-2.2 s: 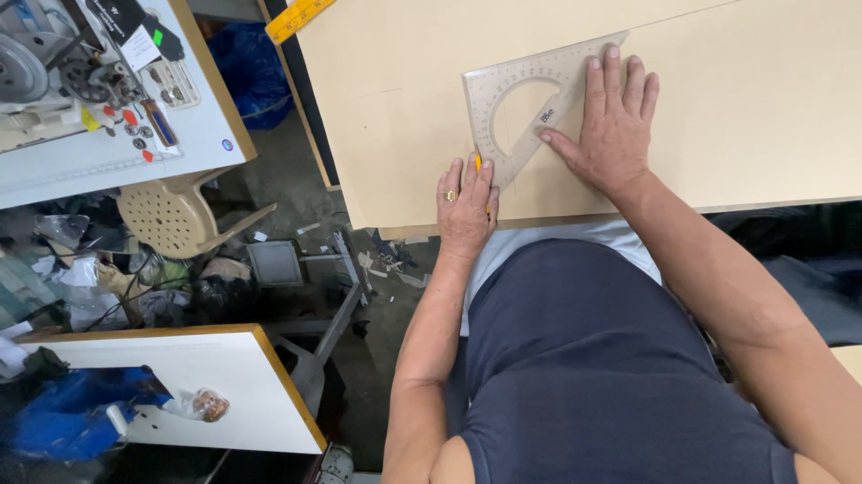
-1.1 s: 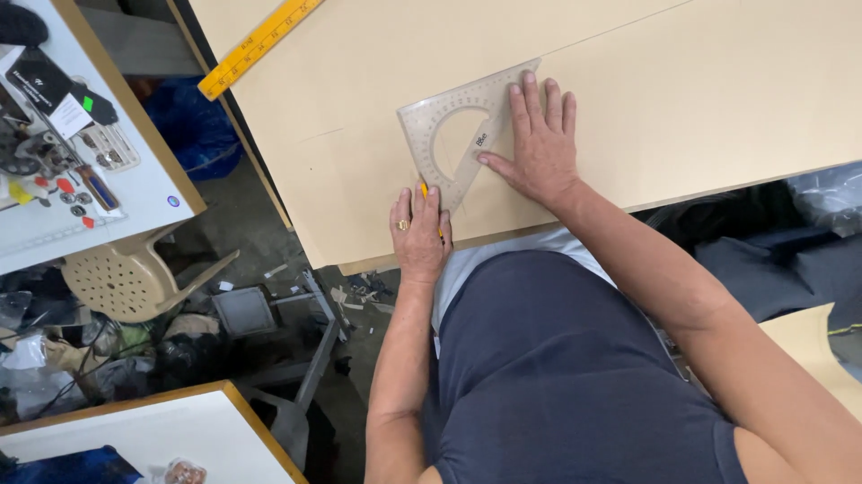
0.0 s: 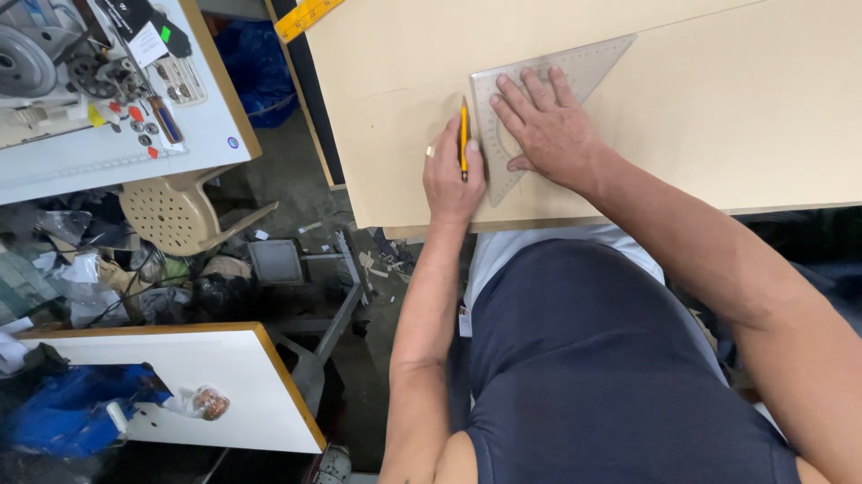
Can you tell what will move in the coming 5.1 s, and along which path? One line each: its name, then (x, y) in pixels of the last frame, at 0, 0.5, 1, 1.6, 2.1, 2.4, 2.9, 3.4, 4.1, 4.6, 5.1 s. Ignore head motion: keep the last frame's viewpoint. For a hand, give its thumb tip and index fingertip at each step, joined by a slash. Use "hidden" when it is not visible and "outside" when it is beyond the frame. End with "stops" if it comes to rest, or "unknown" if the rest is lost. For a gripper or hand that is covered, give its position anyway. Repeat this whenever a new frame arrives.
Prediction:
clear plastic set square: (533, 102) (532, 101) (534, 104) (617, 84) (609, 70) (588, 69) (552, 61) (546, 38) (589, 36) (589, 54) (572, 73)
yellow pencil: (463, 137) (469, 134) (477, 256) (493, 271) outside (737, 317) (523, 142) (422, 60) hidden hidden hidden
large beige pattern paper sheet: (633, 101) (633, 101) (633, 101) (633, 101) (633, 101) (633, 101) (633, 101) (633, 101) outside outside (767, 25)
left hand: (469, 144)/(458, 118) (473, 141)/(468, 115) (483, 254)/(484, 230) (506, 253)/(518, 230) outside (635, 301)/(654, 241) outside (424, 62)/(406, 21) outside outside (515, 51)/outside
right hand: (511, 169)/(494, 98) (509, 168)/(493, 98) (510, 169)/(496, 96) (633, 140)/(654, 53) (610, 119)/(644, 49) (580, 134)/(593, 29) (542, 131)/(565, 30) (539, 108)/(558, 2) (588, 103)/outside (581, 115)/(610, 13) (716, 10)/outside

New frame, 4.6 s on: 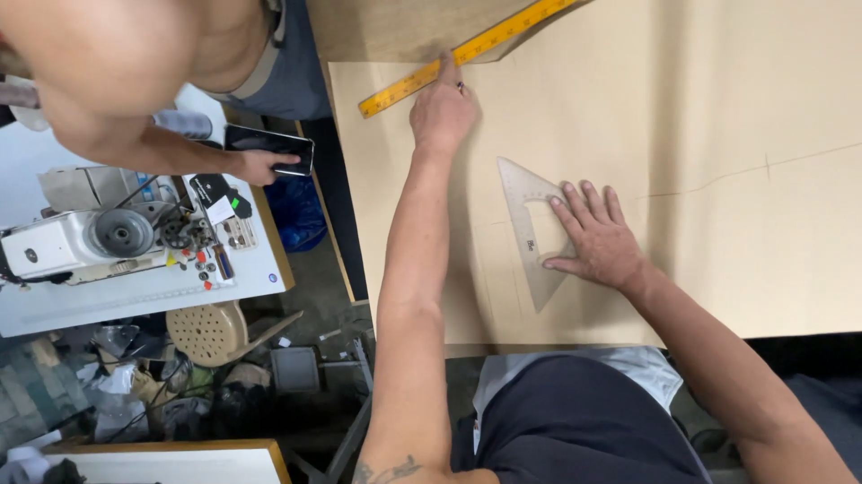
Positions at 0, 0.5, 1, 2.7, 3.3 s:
clear plastic set square: (543, 226) (533, 237) (533, 237) (533, 237) (499, 229)
large beige pattern paper sheet: (660, 175) (699, 190) (775, 170) (532, 271) (532, 271)
left hand: (455, 94)/(444, 56) (486, 227)/(475, 187) (478, 248)/(464, 222) (467, 261)/(443, 232) (415, 331)/(415, 310)
right hand: (544, 267)/(553, 200) (628, 199)/(659, 152) outside (857, 165)/outside (491, 276)/(479, 211)

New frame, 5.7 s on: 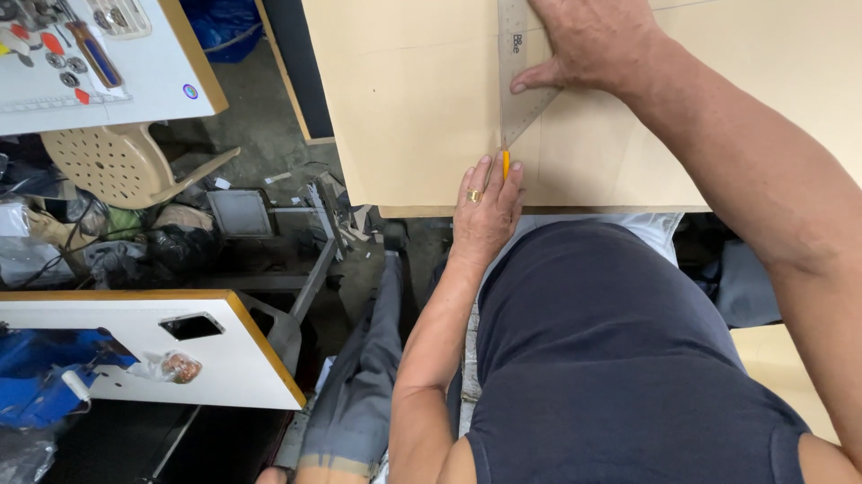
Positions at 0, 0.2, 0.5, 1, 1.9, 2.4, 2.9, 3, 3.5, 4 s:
clear plastic set square: hidden hidden hidden (538, 32) (543, 26) (540, 34) (543, 17) (542, 10) (533, 18) (538, 16)
yellow pencil: (506, 167) (506, 165) (506, 166) (481, 188) (488, 156) (485, 156) (498, 109) (500, 72) outside hidden
left hand: (520, 189)/(518, 166) (518, 188)/(517, 165) (517, 187)/(518, 166) (488, 200)/(479, 170) (493, 167)/(485, 135) (491, 167)/(483, 136) (504, 120)/(497, 86) (507, 84)/(500, 46) outside (509, 154)/(496, 155)

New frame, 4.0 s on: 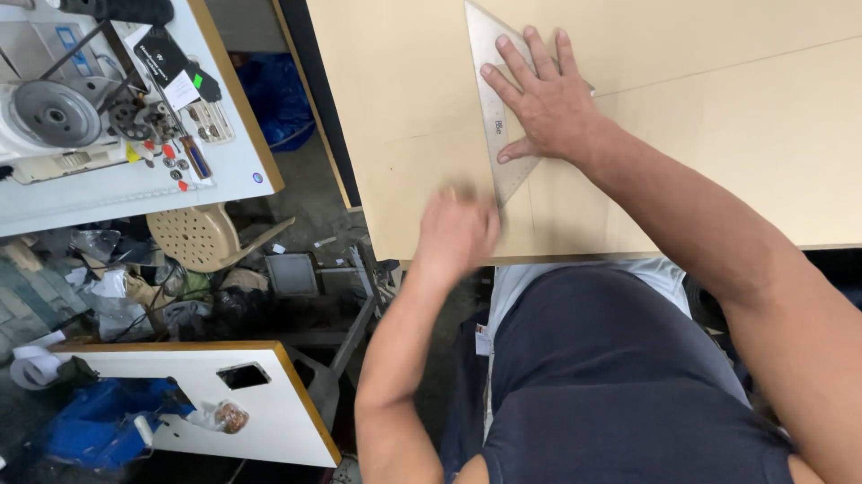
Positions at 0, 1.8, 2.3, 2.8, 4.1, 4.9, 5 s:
clear plastic set square: (520, 101) hidden hidden hidden (591, 99) (798, 194) (800, 188)
yellow pencil: hidden (531, 246) (532, 240) (522, 217) hidden (729, 201) (731, 194)
left hand: (492, 208)/(484, 209) (536, 256)/(532, 232) (537, 255)/(533, 230) (529, 226)/(519, 199) (577, 270)/(581, 243) (712, 245)/(741, 212) (715, 229)/(739, 202)

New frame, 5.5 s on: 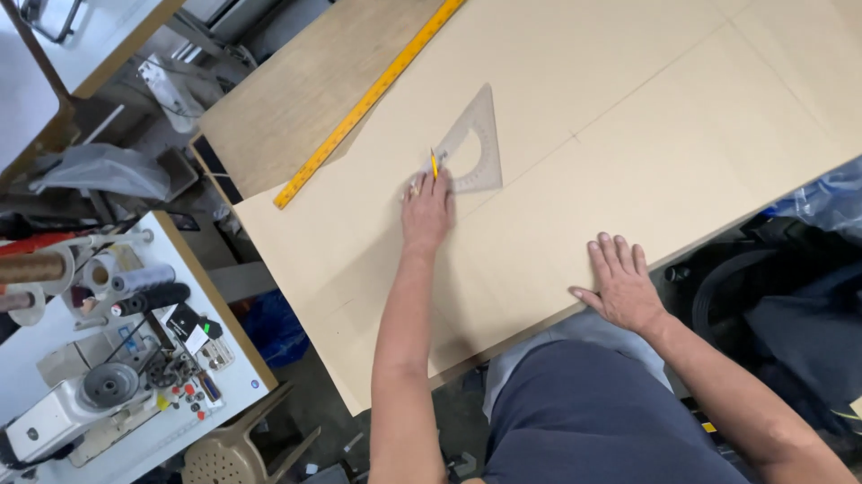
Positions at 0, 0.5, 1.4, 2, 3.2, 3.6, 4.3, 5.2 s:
clear plastic set square: (471, 153) (410, 109) stops
yellow pencil: (435, 165) (409, 164) (648, 217) outside outside outside (796, 162) (789, 49)
yellow and white measuring tape: hidden hidden outside outside outside outside outside (805, 80)
left hand: (449, 198)/(443, 174) (412, 183)/(413, 170) (655, 235)/(642, 215) (695, 215)/(681, 200) (692, 212)/(671, 202) (708, 195)/(685, 189) (701, 140)/(710, 138) (630, 202)/(617, 204)
right hand: (573, 294)/(590, 245) (565, 288)/(587, 237) (637, 221)/(636, 211) outside outside outside (813, 166)/(804, 171) (767, 46)/outside

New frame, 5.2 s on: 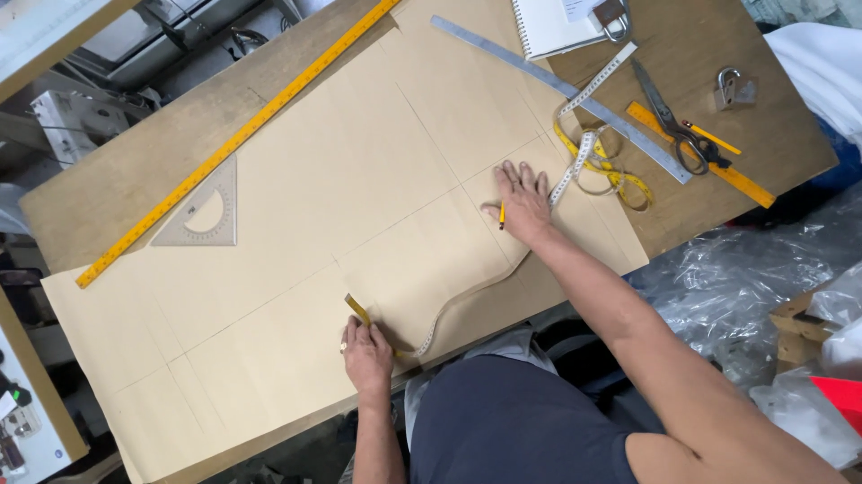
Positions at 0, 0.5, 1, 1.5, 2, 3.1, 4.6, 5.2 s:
yellow pencil: (502, 214) (444, 283) (341, 386) (331, 400) (256, 434) outside (168, 379) (153, 366)
yellow and white measuring tape: (541, 229) (530, 244) (435, 298) (383, 361) (322, 393) (258, 445) (229, 462) (224, 461)
left hand: (371, 326)/(367, 324) (362, 332)/(370, 320) (238, 360)/(245, 349) (235, 391)/(225, 380) (210, 382)/(178, 366) (168, 384)/(155, 354) (171, 370)/(149, 339) (170, 370)/(150, 339)
right hand: (486, 209)/(498, 169) (421, 274)/(420, 258) (323, 377)/(325, 363) (318, 390)/(311, 379) (238, 426)/(236, 414) (186, 470)/(192, 452) (163, 380)/(164, 368) (147, 367)/(149, 355)

